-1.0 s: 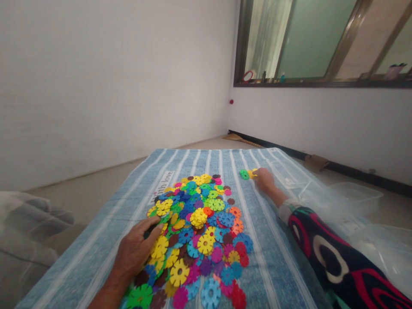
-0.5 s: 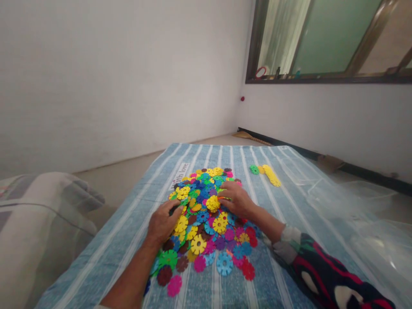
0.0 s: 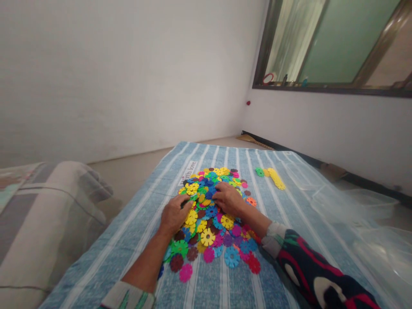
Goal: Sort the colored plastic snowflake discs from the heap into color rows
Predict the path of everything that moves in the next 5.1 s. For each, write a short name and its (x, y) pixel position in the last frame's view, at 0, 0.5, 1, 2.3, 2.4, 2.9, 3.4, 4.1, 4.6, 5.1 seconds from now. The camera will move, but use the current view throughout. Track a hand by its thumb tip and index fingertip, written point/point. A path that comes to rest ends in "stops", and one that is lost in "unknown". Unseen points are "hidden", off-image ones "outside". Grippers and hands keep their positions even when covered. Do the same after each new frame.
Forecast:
small yellow snowflake disc: hidden hidden hidden (238, 179) (254, 175) (268, 169) stops
right hand: (214, 201)/(215, 203) (215, 195)/(216, 199) (213, 204)/(212, 203) (239, 183)/(236, 185) (256, 175)/(253, 177) (271, 171)/(271, 175) (271, 171)/(271, 173) (266, 173)/(264, 175) (221, 203)/(220, 204) (208, 202)/(209, 208)

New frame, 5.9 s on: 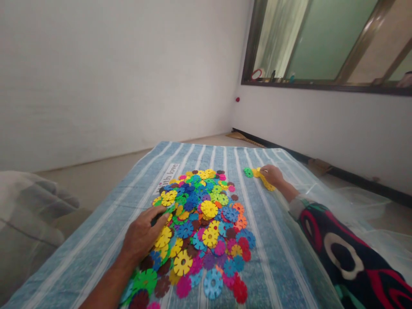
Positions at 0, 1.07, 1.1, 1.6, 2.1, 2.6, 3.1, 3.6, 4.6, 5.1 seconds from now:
left hand: (168, 215)/(168, 212) (168, 216)/(167, 212) (168, 216)/(167, 212) (168, 215)/(167, 212) (168, 216)/(167, 212) (168, 216)/(168, 213) (169, 217)/(170, 215) (172, 217)/(174, 212) (183, 224)/(187, 220) (179, 220)/(182, 215)
right hand: (262, 171)/(259, 173) (260, 174)/(257, 175) (259, 174)/(256, 175) (256, 176)/(257, 176) (257, 175)/(256, 176) (227, 196)/(226, 196) (205, 225)/(207, 228) (238, 208)/(236, 206) (231, 215)/(227, 216) (231, 215)/(227, 216)

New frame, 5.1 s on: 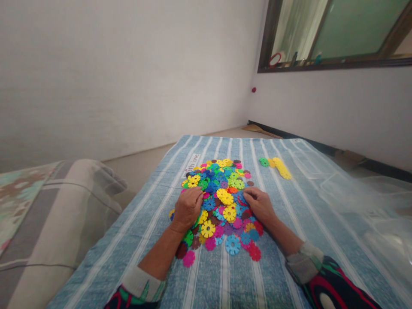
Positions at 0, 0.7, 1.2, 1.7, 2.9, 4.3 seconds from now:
small yellow snowflake disc: hidden (202, 192) (211, 197) (219, 203) (225, 207) (227, 207)
left hand: (202, 195)/(204, 193) (200, 193)/(201, 191) (210, 194)/(209, 196) (219, 200)/(218, 202) (223, 206)/(223, 204) (226, 210)/(227, 202)
right hand: (245, 195)/(242, 196) (245, 195)/(242, 196) (242, 196)/(238, 198) (232, 205)/(228, 205) (228, 209)/(226, 212) (229, 209)/(228, 213)

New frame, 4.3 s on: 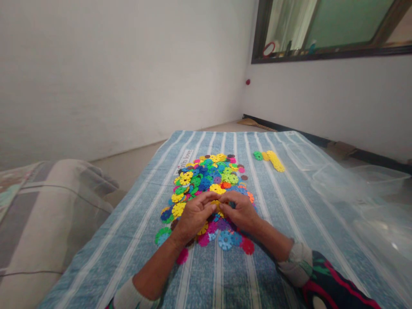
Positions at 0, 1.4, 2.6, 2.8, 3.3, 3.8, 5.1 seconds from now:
small yellow snowflake disc: (218, 204) (220, 202) (267, 152) (265, 154) (267, 152) (265, 156) (265, 156)
left hand: (218, 206)/(220, 198) (218, 206)/(217, 207) (213, 202)/(211, 205) (213, 202)/(211, 206) (212, 202)/(211, 206) (213, 203)/(212, 207) (218, 209)/(222, 211)
right hand: (222, 205)/(221, 210) (223, 203)/(219, 206) (269, 154)/(268, 156) (269, 155)/(268, 156) (270, 154)/(267, 154) (236, 184)/(233, 187) (225, 209)/(225, 216)

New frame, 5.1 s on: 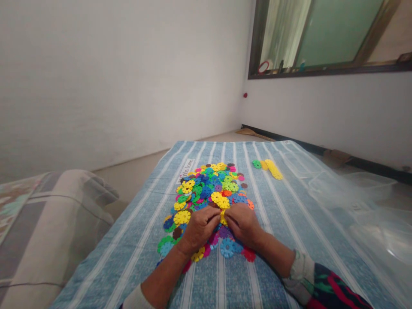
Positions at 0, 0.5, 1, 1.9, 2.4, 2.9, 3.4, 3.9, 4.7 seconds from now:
small green snowflake disc: hidden hidden hidden hidden hidden (198, 192) (196, 192) (192, 187) (228, 201)
left hand: (220, 216)/(224, 218) (220, 216)/(224, 217) (220, 217)/(224, 218) (197, 204)/(199, 202) (197, 203)/(198, 203) (198, 196)/(198, 190) (197, 193)/(198, 191) (190, 185)/(190, 188) (225, 200)/(227, 199)
right hand: (227, 216)/(227, 223) (226, 216)/(227, 224) (227, 217)/(229, 225) (227, 219)/(227, 226) (226, 220)/(226, 226) (226, 220)/(225, 227) (226, 218)/(225, 225) (228, 213)/(225, 219) (230, 203)/(226, 200)

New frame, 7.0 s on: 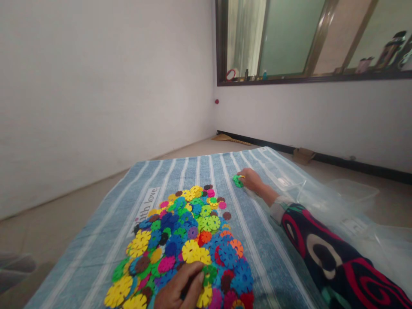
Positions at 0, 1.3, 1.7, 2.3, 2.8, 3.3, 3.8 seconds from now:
right hand: (240, 179)/(237, 179) (240, 179)/(237, 182) (242, 180)/(238, 181) (242, 200)/(238, 202) (237, 249)/(234, 241) (234, 258)/(232, 247) (235, 256)/(232, 248)

